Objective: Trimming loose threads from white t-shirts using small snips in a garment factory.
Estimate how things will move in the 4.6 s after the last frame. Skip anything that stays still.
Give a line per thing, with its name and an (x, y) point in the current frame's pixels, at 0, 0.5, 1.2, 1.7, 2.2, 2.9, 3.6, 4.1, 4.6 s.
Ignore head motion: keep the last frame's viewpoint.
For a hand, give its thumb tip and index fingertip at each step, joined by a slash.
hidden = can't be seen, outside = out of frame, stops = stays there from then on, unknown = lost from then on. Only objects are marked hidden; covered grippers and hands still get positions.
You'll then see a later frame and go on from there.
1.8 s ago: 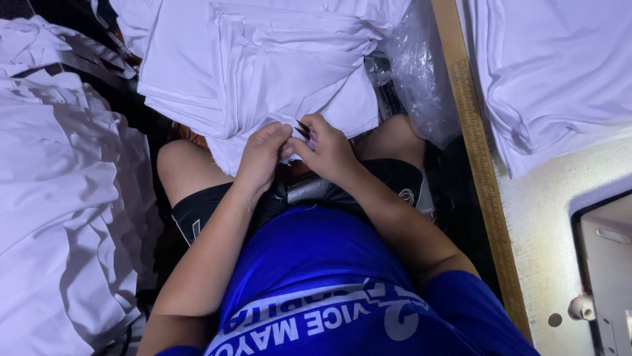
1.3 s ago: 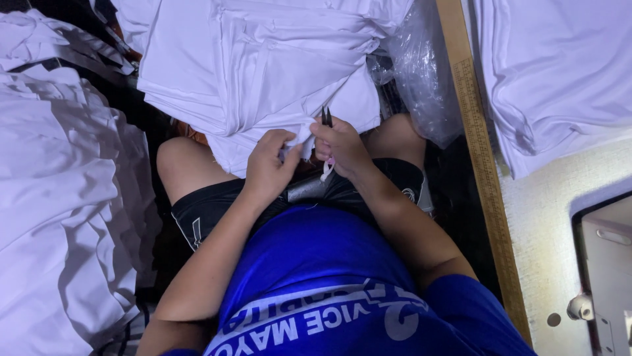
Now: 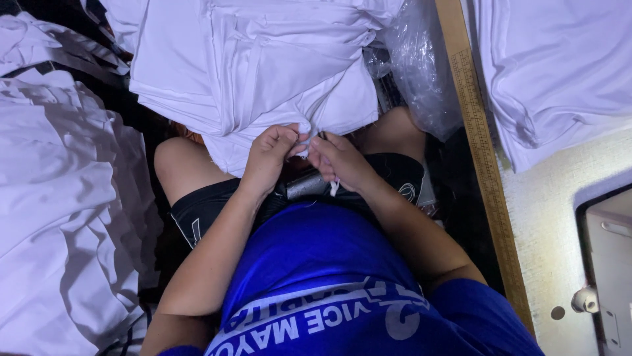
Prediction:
pink thread snips with black blades: (325, 146) (316, 158) (329, 129) (345, 133) (322, 151) (302, 142) (307, 137) (296, 142) (316, 140)
bunch of white t-shirts: (276, 64) (276, 64) (271, 60) (268, 55) (264, 48) (257, 52) (251, 50) (248, 54) (250, 60)
left hand: (293, 134)/(297, 139) (292, 138)/(295, 143) (301, 162)/(290, 180) (308, 131)/(306, 134) (242, 39)/(237, 55) (292, 160)/(292, 149) (284, 147)/(279, 159) (279, 134)/(279, 149) (267, 132)/(268, 145)
right hand: (310, 138)/(309, 151) (306, 138)/(302, 153) (311, 122)/(313, 130) (329, 127)/(327, 142) (309, 147)/(316, 157) (290, 141)/(295, 149) (291, 131)/(292, 135) (281, 142)/(288, 135) (299, 135)/(300, 133)

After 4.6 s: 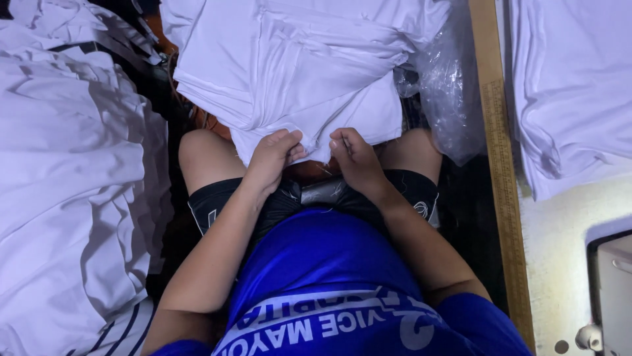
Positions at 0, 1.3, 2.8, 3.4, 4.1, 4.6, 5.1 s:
pink thread snips with black blades: (347, 146) (329, 141) (325, 146) (323, 145) (323, 144) (320, 135) (324, 144)
right hand: (332, 139)/(331, 138) (325, 143)/(326, 138) (319, 148)/(321, 142) (315, 149)/(319, 137) (318, 146)/(320, 139) (310, 136)/(309, 128) (315, 150)/(322, 134)

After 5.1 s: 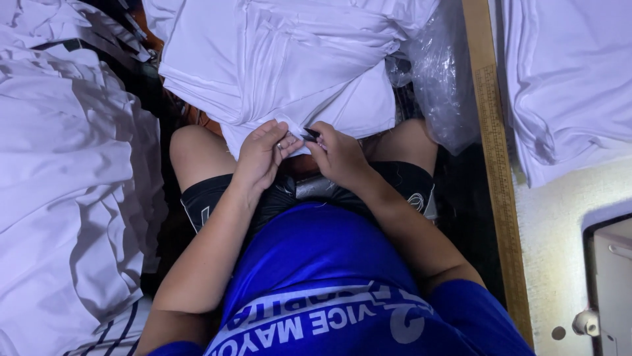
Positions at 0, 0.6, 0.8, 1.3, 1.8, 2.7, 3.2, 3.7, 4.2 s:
pink thread snips with black blades: (315, 137) (320, 137) (318, 135) (328, 136) (332, 135) (319, 153) (328, 123) (325, 127) (330, 123)
left hand: (287, 125)/(290, 128) (294, 129)/(295, 133) (303, 141)/(304, 136) (291, 135)/(301, 129) (303, 134)/(307, 135) (302, 130)/(305, 132) (302, 149)/(306, 151) (317, 177)/(319, 181) (313, 138)/(306, 143)
right hand: (306, 144)/(312, 127) (305, 136)/(307, 127) (306, 133)/(305, 127) (315, 130)/(309, 133) (317, 128)/(317, 134) (310, 136)/(306, 145) (317, 123)/(313, 128) (313, 127)/(310, 130) (316, 117)/(314, 123)

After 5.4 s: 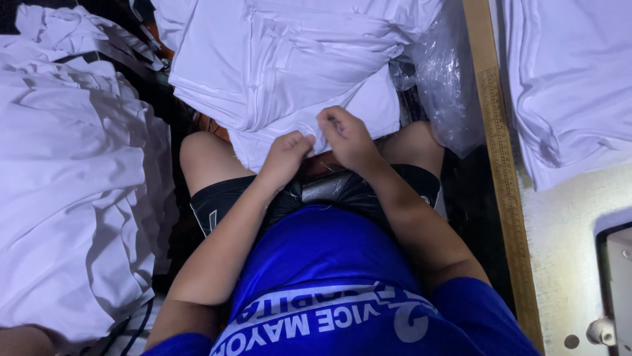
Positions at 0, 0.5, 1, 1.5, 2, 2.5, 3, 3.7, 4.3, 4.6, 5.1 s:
pink thread snips with black blades: (336, 127) (334, 142) (338, 144) (329, 144) (334, 143) (333, 141) (323, 157) (335, 140) (329, 141) (327, 144) (331, 136)
left hand: (313, 138)/(310, 153) (311, 140)/(310, 153) (306, 132)/(303, 143) (311, 135)/(309, 150) (310, 132)/(309, 144) (312, 133)/(311, 147) (307, 131)/(306, 142) (309, 133)/(309, 144) (307, 135)/(305, 145) (309, 133)/(307, 145) (316, 138)/(314, 142)
right hand: (324, 123)/(319, 122) (320, 143)/(317, 130) (327, 146)/(327, 138) (322, 143)/(318, 143) (324, 147)/(327, 135) (328, 142)/(327, 141) (319, 160)/(321, 163) (323, 139)/(321, 152) (324, 149)/(327, 135) (323, 146)/(322, 141) (317, 139)/(318, 129)

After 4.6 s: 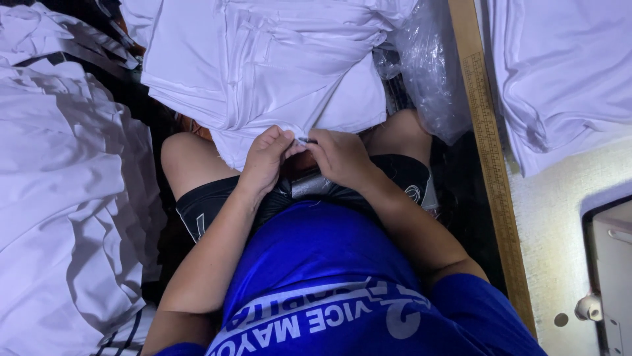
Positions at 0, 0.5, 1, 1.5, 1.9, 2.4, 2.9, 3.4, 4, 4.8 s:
pink thread snips with black blades: (313, 141) (316, 133) (315, 134) (321, 136) (324, 136) (319, 161) (329, 144) (332, 119) (329, 121) hidden
bunch of white t-shirts: (275, 59) (267, 59) (268, 58) (269, 59) (273, 58) (273, 58) (273, 59) (267, 59) (268, 58) (278, 8)
left hand: (294, 131)/(292, 143) (301, 136)/(299, 139) (304, 139)/(309, 136) (293, 131)/(304, 135) (297, 132)/(301, 138) (295, 130)/(301, 135) (296, 133)/(301, 138) (298, 176)/(283, 209) (293, 132)/(300, 136) (256, 36)/(247, 28)
right hand: (309, 143)/(308, 138) (303, 136)/(303, 125) (307, 132)/(305, 139) (308, 127)/(307, 137) (309, 127)/(309, 134) (308, 144)/(304, 155) (321, 134)/(321, 150) (321, 113)/(321, 119) (316, 125)/(314, 124) (356, 154)/(358, 136)

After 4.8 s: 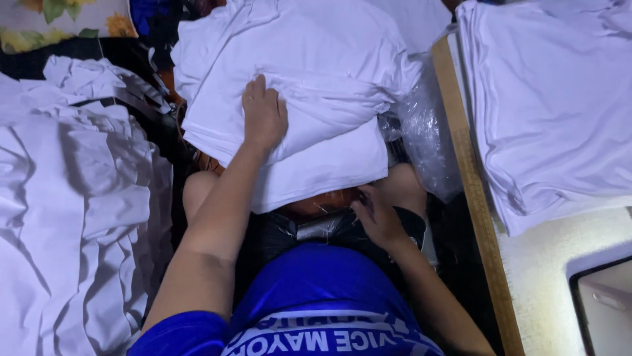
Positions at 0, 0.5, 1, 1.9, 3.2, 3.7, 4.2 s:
bunch of white t-shirts: (301, 79) (286, 76) (276, 74) (278, 74) (295, 96) (293, 100) (286, 99)
left hand: (282, 99)/(275, 93) (287, 117)/(262, 90) (284, 124)/(276, 109) (297, 153)/(295, 131) (307, 190)/(319, 169) (246, 129)/(221, 109) (219, 137)/(214, 122)

